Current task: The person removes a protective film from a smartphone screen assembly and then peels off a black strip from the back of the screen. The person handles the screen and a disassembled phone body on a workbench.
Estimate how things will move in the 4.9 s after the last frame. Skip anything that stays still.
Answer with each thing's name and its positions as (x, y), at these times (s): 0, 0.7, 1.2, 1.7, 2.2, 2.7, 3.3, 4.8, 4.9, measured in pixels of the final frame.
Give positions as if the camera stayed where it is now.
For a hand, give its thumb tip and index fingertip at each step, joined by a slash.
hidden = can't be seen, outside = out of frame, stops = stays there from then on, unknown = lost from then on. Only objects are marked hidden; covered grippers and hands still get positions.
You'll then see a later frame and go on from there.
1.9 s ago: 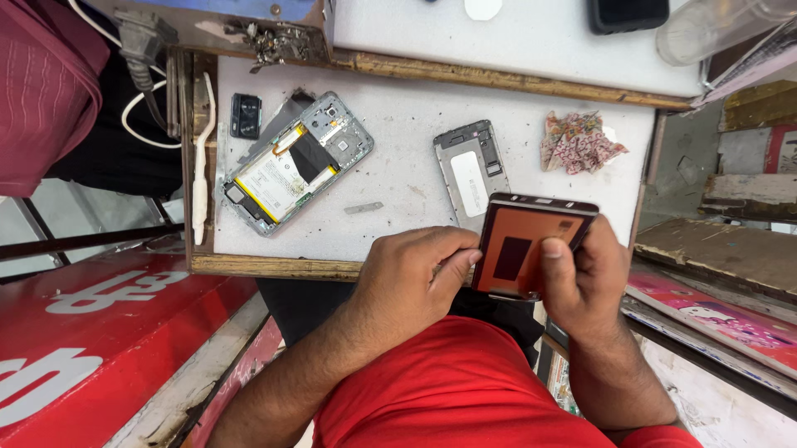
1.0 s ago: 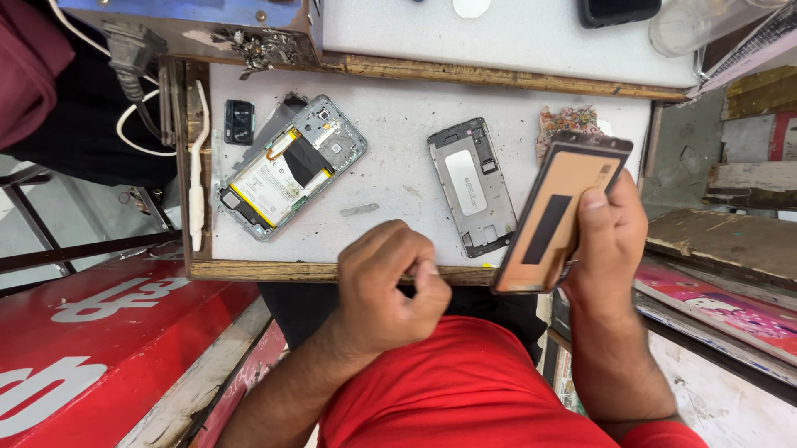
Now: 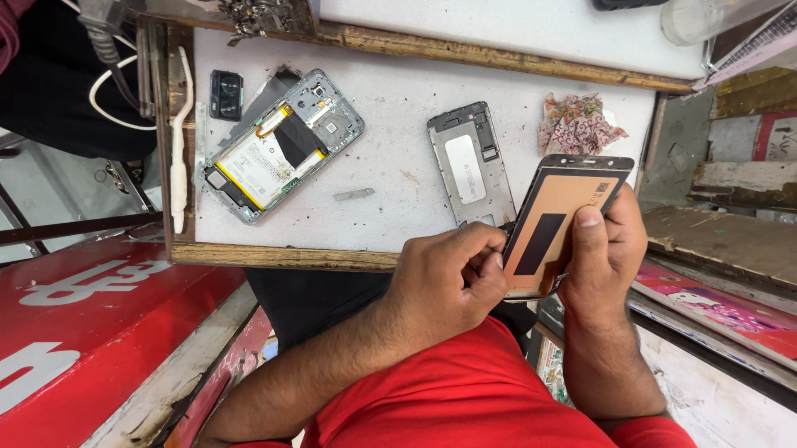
smartphone screen assembly with copper-colored back: (560, 227) (564, 222) (557, 225) (562, 225) (567, 223) (564, 223) (562, 222) (584, 212) (582, 214)
left hand: (496, 260)/(498, 250) (494, 264)/(506, 238) (490, 263)/(497, 245) (491, 255)/(496, 249) (491, 253)/(498, 245) (491, 263)/(497, 245) (489, 258)/(495, 242) (462, 245)/(443, 262) (468, 235)/(453, 230)
right hand: (592, 211)/(577, 195) (595, 207)/(582, 183) (585, 209)/(571, 198) (594, 211)/(583, 193) (600, 215)/(590, 198) (598, 214)/(589, 197) (598, 217)/(587, 199) (623, 193)/(615, 150) (621, 194)/(612, 156)

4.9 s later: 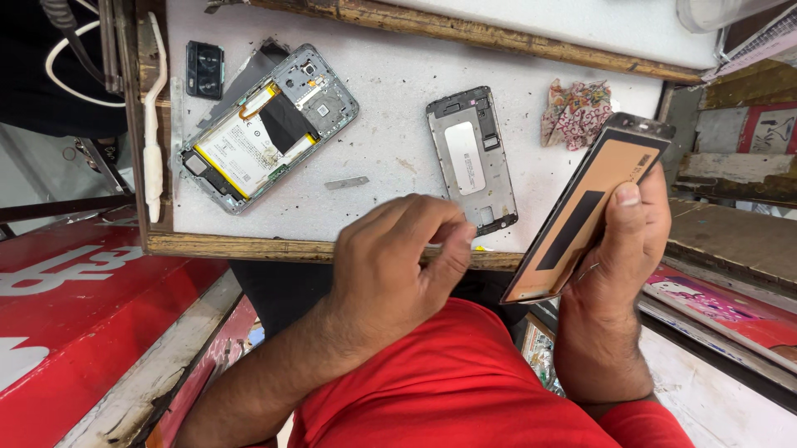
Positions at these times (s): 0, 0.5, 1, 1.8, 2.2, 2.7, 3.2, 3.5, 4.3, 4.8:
smartphone screen assembly with copper-colored back: (585, 209) (563, 215) (562, 209) (544, 197) (532, 211) (542, 199) (554, 217) (558, 214) (534, 210) (550, 227)
left hand: (467, 232)/(450, 227) (481, 256)/(488, 228) (492, 250)/(494, 229) (477, 242)/(481, 223) (461, 233)/(457, 227) (455, 228)/(449, 244) (468, 242)/(435, 263) (483, 261)/(484, 242) (450, 240)/(446, 247) (445, 262)/(425, 274)
right hand: (629, 189)/(620, 147) (604, 208)/(591, 189) (603, 193)/(588, 168) (579, 177)/(559, 167) (555, 203)/(555, 201) (570, 194)/(561, 177) (594, 188)/(571, 156) (594, 203)/(580, 177) (559, 211)/(557, 190) (591, 194)/(565, 148)

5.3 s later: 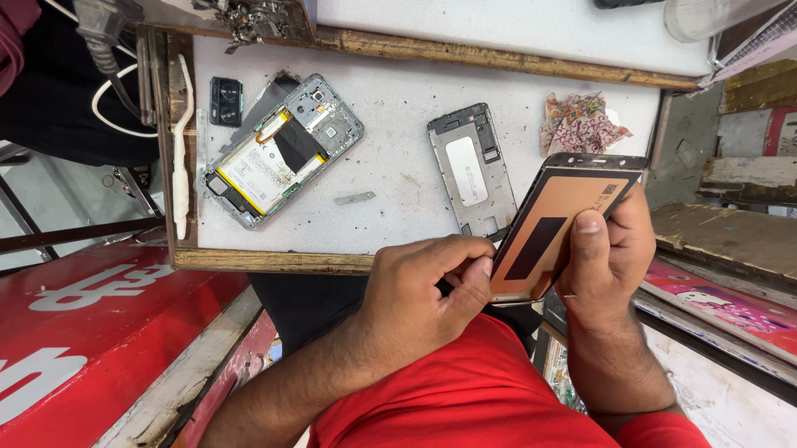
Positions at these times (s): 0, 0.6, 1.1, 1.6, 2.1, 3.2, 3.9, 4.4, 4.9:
smartphone screen assembly with copper-colored back: (563, 229) (566, 228) (560, 225) (561, 227) (558, 228) (532, 235) (535, 212) (577, 211) (515, 253)
left hand: (490, 266)/(492, 252) (488, 271)/(490, 253) (484, 275)/(492, 245) (486, 267)/(488, 245) (485, 266)/(489, 248) (455, 262)/(452, 253) (452, 249)/(444, 256) (386, 253)/(392, 256) (427, 249)/(441, 228)
right hand: (593, 218)/(578, 195) (599, 217)/(582, 197) (591, 214)/(577, 196) (590, 214)/(575, 200) (587, 217)/(576, 203) (548, 232)/(559, 219) (565, 214)/(556, 190) (622, 184)/(592, 146) (528, 291)/(542, 309)

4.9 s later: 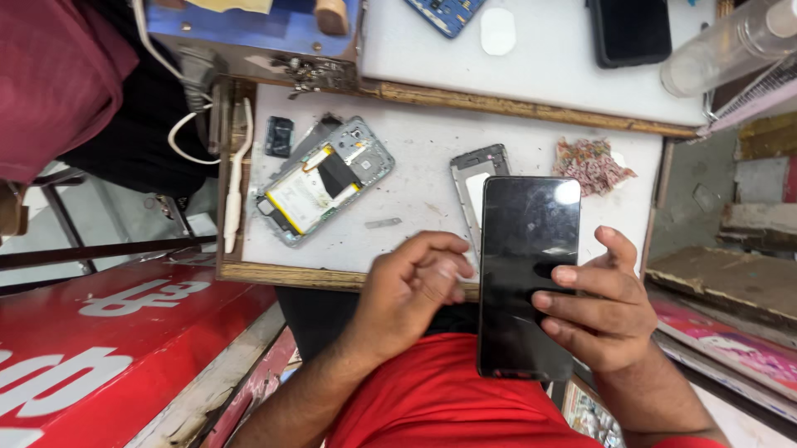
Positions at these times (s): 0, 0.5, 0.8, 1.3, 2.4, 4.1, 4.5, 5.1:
smartphone screen assembly with copper-colored back: (529, 276) (511, 259) (502, 261) (527, 210) (520, 240) (503, 229) (491, 224) (545, 251)
left hand: (450, 269)/(463, 252) (468, 286)/(476, 260) (465, 279)/(475, 257) (438, 261)/(444, 248) (464, 266)/(466, 249) (451, 253)/(451, 235) (446, 254)/(448, 237) (499, 256)/(504, 241)
right hand: (540, 311)/(554, 328) (510, 299)/(513, 306) (525, 274)/(526, 272) (546, 215)/(528, 201) (532, 250)/(526, 230) (524, 225)/(528, 204) (504, 217)/(508, 195) (564, 254)/(562, 235)

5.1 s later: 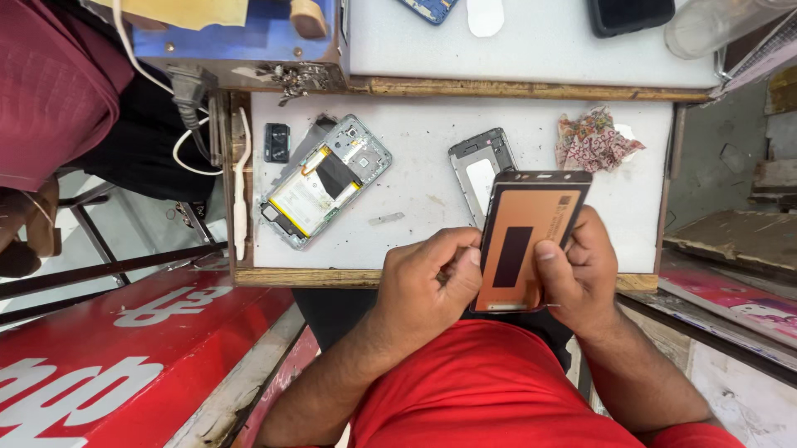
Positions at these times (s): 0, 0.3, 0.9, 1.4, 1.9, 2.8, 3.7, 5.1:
smartphone screen assembly with copper-colored back: (528, 244) (546, 253) (528, 246) (514, 248) (509, 241) (524, 235) (526, 236) (527, 222)
left hand: (477, 254)/(481, 238) (491, 276)/(498, 249) (470, 269)/(470, 255) (464, 256)/(461, 246) (458, 247)/(451, 242) (466, 255)/(470, 236) (468, 256)/(472, 240) (474, 260)/(483, 238)
right hand: (550, 245)/(548, 225) (568, 255)/(565, 240) (548, 254)/(547, 237) (528, 257)/(539, 242) (522, 249)/(534, 235) (542, 236)/(545, 218) (547, 240)/(552, 219) (548, 221)/(546, 197)

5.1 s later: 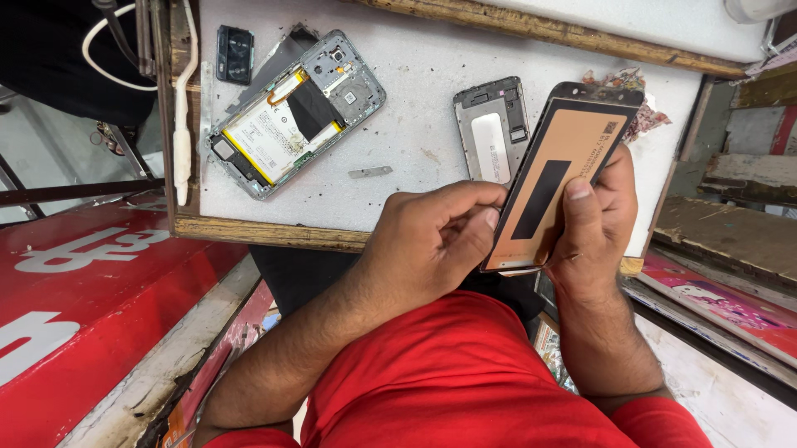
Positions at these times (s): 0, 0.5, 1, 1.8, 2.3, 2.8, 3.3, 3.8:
smartphone screen assembly with copper-colored back: (558, 180) (567, 173) (573, 168) (587, 183) (564, 210) (554, 222) stops
left hand: (492, 221)/(505, 196) (491, 235)/(506, 197) (490, 239)/(511, 199) (507, 247)/(491, 244) (505, 230)/(521, 161) (494, 232)/(501, 162) (495, 234)/(510, 190) (492, 224)/(501, 201)
right hand: (582, 181)/(578, 152) (589, 176)/(587, 149) (593, 173)/(591, 150) (612, 182)/(609, 142) (584, 208)/(580, 172) (574, 220)/(570, 194) (577, 218)/(569, 189) (573, 220)/(568, 196)

